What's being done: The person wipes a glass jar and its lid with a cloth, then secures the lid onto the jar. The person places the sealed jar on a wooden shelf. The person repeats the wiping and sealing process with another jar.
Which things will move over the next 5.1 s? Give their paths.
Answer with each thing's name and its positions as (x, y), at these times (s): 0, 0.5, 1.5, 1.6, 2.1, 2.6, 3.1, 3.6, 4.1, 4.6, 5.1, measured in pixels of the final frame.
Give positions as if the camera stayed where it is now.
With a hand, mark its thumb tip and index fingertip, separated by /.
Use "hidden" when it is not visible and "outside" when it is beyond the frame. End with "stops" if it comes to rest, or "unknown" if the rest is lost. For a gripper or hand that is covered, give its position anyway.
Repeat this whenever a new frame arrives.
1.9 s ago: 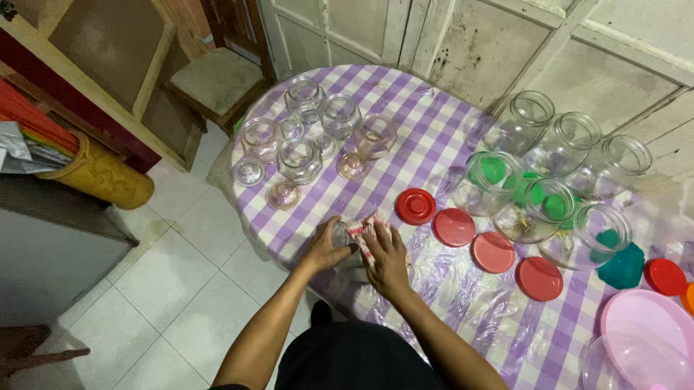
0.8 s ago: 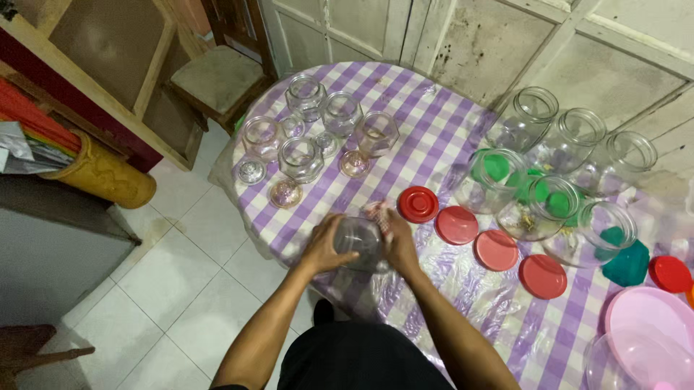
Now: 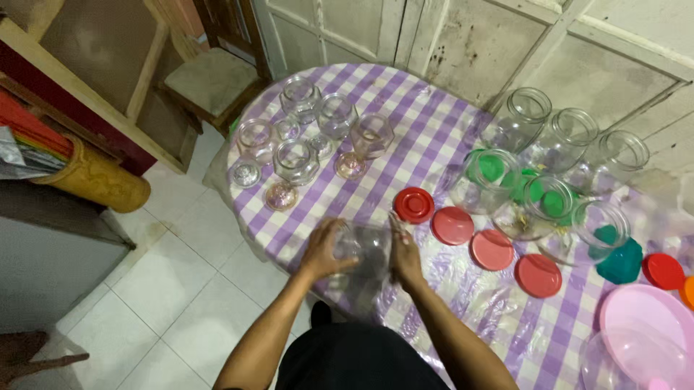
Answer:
clear glass jar: (362, 251) (366, 246) (353, 256) (348, 252) (348, 248) (351, 247) (361, 257) (348, 257) (365, 236) (353, 247) (362, 248)
red and white checked cloth: (395, 233) (398, 235) (367, 229) (362, 239) (367, 232) (363, 231) (367, 225) (357, 231) (358, 227) (359, 227) (383, 221)
left hand: (357, 261)/(342, 217) (360, 259)/(344, 215) (354, 259)/(341, 218) (346, 252)/(332, 212) (345, 244)/(326, 209) (348, 241)/(330, 210) (366, 269)/(353, 223) (342, 240)/(324, 216) (363, 237)/(356, 208) (358, 254)/(344, 214) (354, 263)/(342, 218)
right hand: (398, 230)/(395, 217) (395, 231)/(393, 216) (368, 242)/(365, 222) (366, 259)/(362, 239) (370, 247)/(373, 229) (364, 248)/(363, 229) (369, 239)/(367, 219) (361, 252)/(361, 228) (366, 254)/(360, 231) (362, 250)/(362, 225) (385, 228)/(377, 214)

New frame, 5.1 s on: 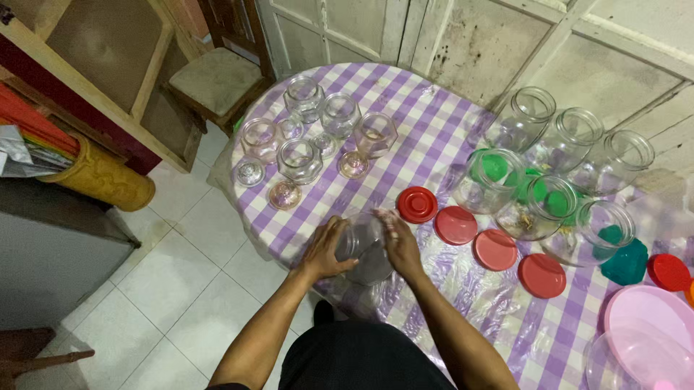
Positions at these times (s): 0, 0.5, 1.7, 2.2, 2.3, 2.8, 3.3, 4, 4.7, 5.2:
red and white checked cloth: (385, 222) (383, 232) (392, 233) (375, 224) (388, 225) (392, 228) (373, 219) (372, 225) (371, 228) (369, 233)
left hand: (355, 264)/(345, 219) (355, 254)/(342, 214) (345, 250)/(327, 213) (357, 262)/(343, 220) (349, 251)/(332, 216) (350, 249)/(332, 219) (360, 249)/(346, 210) (363, 272)/(358, 225) (351, 261)/(338, 218) (352, 251)/(338, 218)
right hand: (387, 229)/(380, 215) (377, 234)/(374, 217) (393, 226)/(385, 214) (371, 235)/(371, 214) (388, 226)/(383, 214) (391, 234)/(389, 222) (374, 236)/(376, 216) (371, 228)/(373, 223) (377, 241)/(374, 233) (379, 254)/(374, 235)

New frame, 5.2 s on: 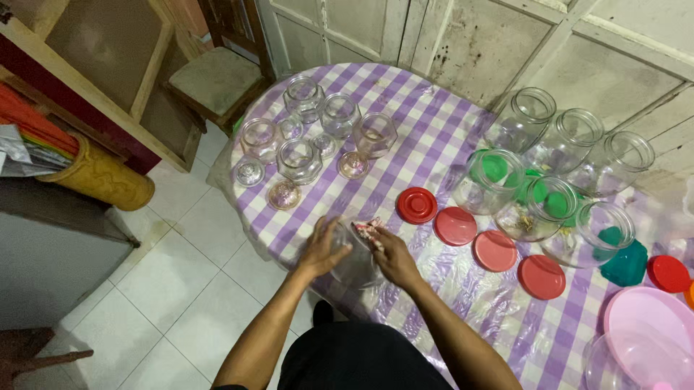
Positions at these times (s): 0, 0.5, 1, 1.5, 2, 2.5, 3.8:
red and white checked cloth: (368, 231) (371, 222) (365, 218) (365, 216) (378, 222) (368, 219) (375, 217)
left hand: (351, 249)/(337, 216) (351, 246)/(340, 217) (361, 255)/(352, 224) (359, 253)/(349, 221) (359, 259)/(350, 226) (355, 258)/(356, 219) (361, 263)/(345, 220)
right hand: (379, 252)/(373, 233) (373, 232)/(365, 221) (366, 225)/(356, 215) (367, 228)/(361, 214) (379, 227)/(374, 222) (368, 232)/(368, 209) (377, 220)/(366, 215)

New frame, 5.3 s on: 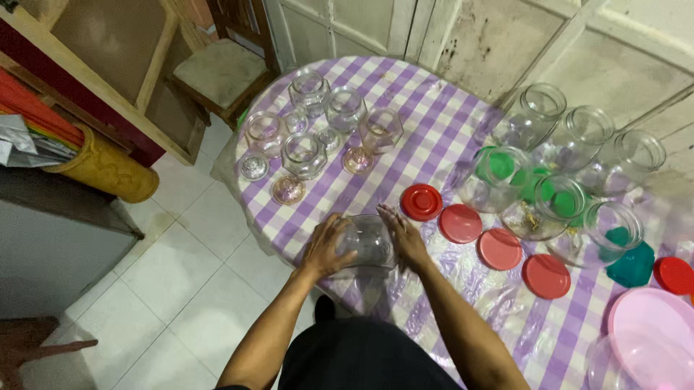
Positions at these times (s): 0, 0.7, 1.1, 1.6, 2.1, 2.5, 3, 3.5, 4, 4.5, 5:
clear glass jar: (365, 243) (364, 243) (368, 262) (357, 240) (377, 245) (397, 256) (401, 264) (399, 258) stops
red and white checked cloth: (390, 220) (384, 217) (366, 223) (377, 217) (415, 280) (441, 280) (438, 298) stops
red ridged jar lid: (421, 202) (421, 202) (421, 202) (421, 202) (421, 202) (421, 202) (421, 202) (425, 205) (418, 210) (431, 200) (438, 213)
left hand: (355, 254)/(347, 218) (352, 250)/(346, 215) (354, 276)/(365, 242) (344, 249)/(337, 219) (373, 250)/(366, 217) (404, 269)/(411, 232) (420, 287)/(422, 247) (402, 209)/(404, 202) (405, 211)/(409, 195) (413, 198)/(414, 185) (430, 208)/(441, 176)
right hand: (392, 218)/(383, 210) (387, 216)/(377, 215) (371, 229)/(367, 224) (378, 229)/(380, 212) (421, 264)/(415, 260) (437, 290)/(442, 274) (438, 273)/(444, 261) (435, 233)/(440, 221) (424, 223)/(433, 209) (447, 209)/(456, 197) (464, 246)/(467, 231)

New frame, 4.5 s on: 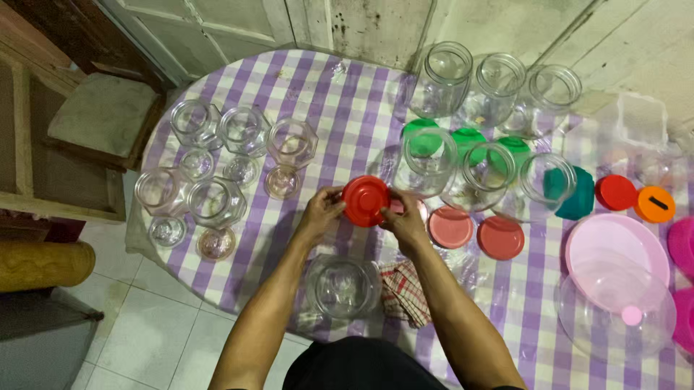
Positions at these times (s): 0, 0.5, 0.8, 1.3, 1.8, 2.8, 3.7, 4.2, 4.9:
red and white checked cloth: (404, 292) (404, 292) (406, 281) (422, 267) (379, 300) (386, 274) (387, 306) (384, 314) (381, 317)
red ridged jar lid: (365, 200) (361, 238) (353, 262) (362, 271) (375, 263) (383, 291) (392, 259) (404, 265) (405, 264)
left hand: (346, 204)/(344, 188) (347, 244)/(356, 192) (328, 264)/(341, 217) (342, 261)/(347, 231) (355, 251)/(383, 241) (366, 261)/(386, 250) (363, 243)/(396, 235) (371, 251)/(406, 247) (370, 256)/(402, 248)
right hand: (383, 209)/(389, 190) (406, 248)/(407, 228) (378, 302)/(386, 267) (420, 271)/(419, 251) (393, 319)/(377, 307) (393, 288)/(388, 258) (400, 324)/(386, 309) (398, 328)/(382, 319) (390, 325)/(376, 308)

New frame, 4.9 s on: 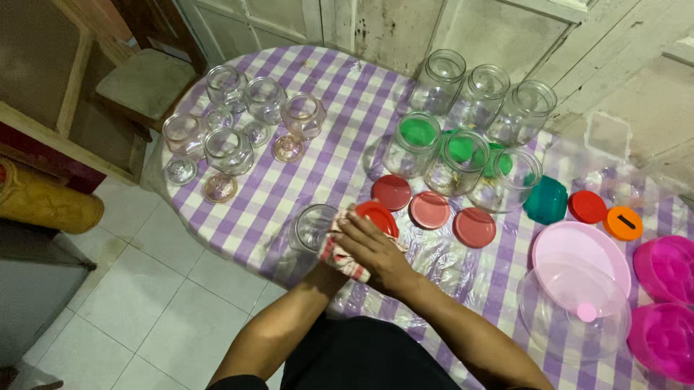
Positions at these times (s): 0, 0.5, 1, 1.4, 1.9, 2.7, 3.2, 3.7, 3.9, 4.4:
red and white checked cloth: (344, 248) (357, 226) (381, 202) (383, 201) (389, 193) (363, 233) (358, 226) (358, 228) (350, 242) (343, 251)
red ridged jar lid: (375, 221) (372, 221) (368, 221) (368, 215) (381, 229) (356, 232) (351, 237) (351, 219) (362, 219) (366, 220)
left hand: (347, 210)/(375, 208) (356, 216)/(367, 200) (369, 225)/(365, 199) (372, 222)/(364, 192) (381, 242)/(371, 205) (346, 205)/(371, 200) (336, 205)/(365, 197) (332, 208)/(358, 194) (337, 206)/(367, 198) (336, 206)/(369, 202)
right hand: (352, 263)/(341, 238) (362, 243)/(358, 212) (375, 208)/(373, 190) (378, 206)/(374, 202) (383, 203)/(382, 193) (366, 244)/(362, 221) (363, 240)/(359, 214) (368, 242)/(366, 208) (360, 261)/(352, 231) (356, 265)/(344, 241)

